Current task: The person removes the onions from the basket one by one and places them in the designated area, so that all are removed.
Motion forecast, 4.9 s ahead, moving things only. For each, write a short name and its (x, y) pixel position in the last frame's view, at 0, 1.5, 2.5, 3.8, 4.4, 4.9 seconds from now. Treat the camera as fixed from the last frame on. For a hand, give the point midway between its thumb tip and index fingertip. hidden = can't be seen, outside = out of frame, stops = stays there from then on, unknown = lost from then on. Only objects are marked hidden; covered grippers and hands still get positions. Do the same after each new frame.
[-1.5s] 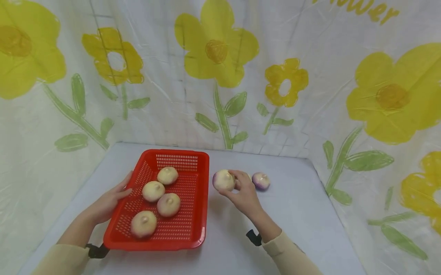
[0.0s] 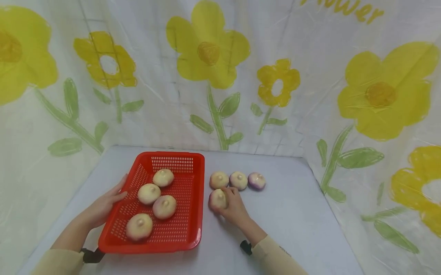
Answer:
pinkish onion: (164, 207) (164, 207) (164, 207) (164, 208) (162, 199) (177, 186)
right hand: (214, 199) (218, 195) (170, 173) (161, 201) (156, 195) (170, 180)

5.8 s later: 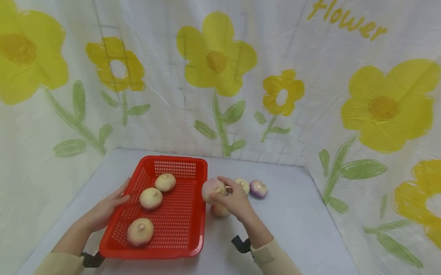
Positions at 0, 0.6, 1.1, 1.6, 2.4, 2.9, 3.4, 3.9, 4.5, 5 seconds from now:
pinkish onion: (214, 191) (240, 196) (243, 204) stops
right hand: (210, 185) (237, 191) (241, 198) (240, 200) (249, 180) (222, 164) (195, 159) (176, 163) (167, 175) (166, 176)

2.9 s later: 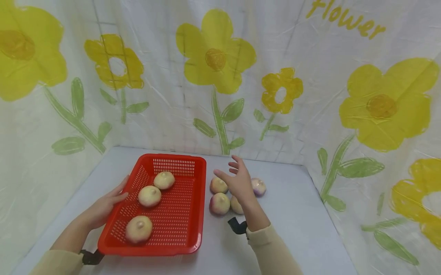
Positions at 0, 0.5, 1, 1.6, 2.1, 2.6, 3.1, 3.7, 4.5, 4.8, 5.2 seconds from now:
small pale cream onion: (164, 180) (164, 180) (164, 180) (163, 181) (164, 181) (164, 182) (163, 177) (185, 180) (234, 190) (250, 192) (259, 198)
right hand: (221, 163) (193, 157) (175, 161) (166, 173) (165, 174) (163, 178) (162, 177) (187, 178) (235, 189) (251, 192) (262, 199)

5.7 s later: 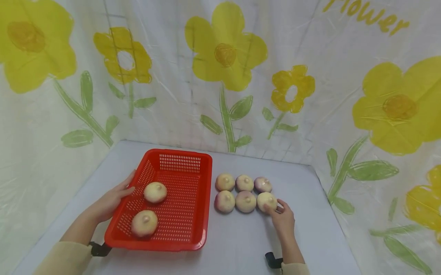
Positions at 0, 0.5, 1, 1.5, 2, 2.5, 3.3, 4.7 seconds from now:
pale cream onion: (155, 192) (155, 192) (155, 192) (155, 192) (155, 192) (155, 192) (155, 192) (159, 179)
right hand: (270, 202) (269, 203) (274, 193) (245, 179) (210, 164) (177, 161) (156, 181) (157, 177)

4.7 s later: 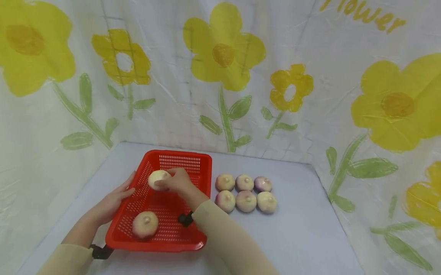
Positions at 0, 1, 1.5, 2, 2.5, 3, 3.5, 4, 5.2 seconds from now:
pale cream onion: (159, 180) (211, 178) (226, 202) (226, 218) stops
right hand: (157, 178) (210, 176) (223, 200) (224, 216) (223, 221) (224, 220) (227, 203) (186, 180) (140, 217)

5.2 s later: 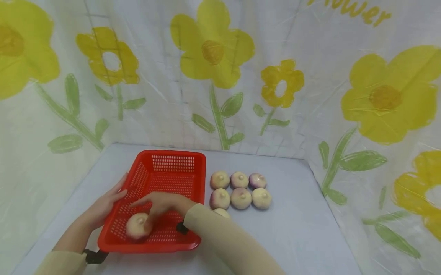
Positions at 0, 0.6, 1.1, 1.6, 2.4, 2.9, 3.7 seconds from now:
cream and pink onion: (139, 226) (138, 227) (141, 208) (165, 195) (227, 199) (240, 210) (243, 219)
right hand: (133, 219) (132, 223) (138, 204) (162, 191) (226, 195) (240, 205) (243, 215)

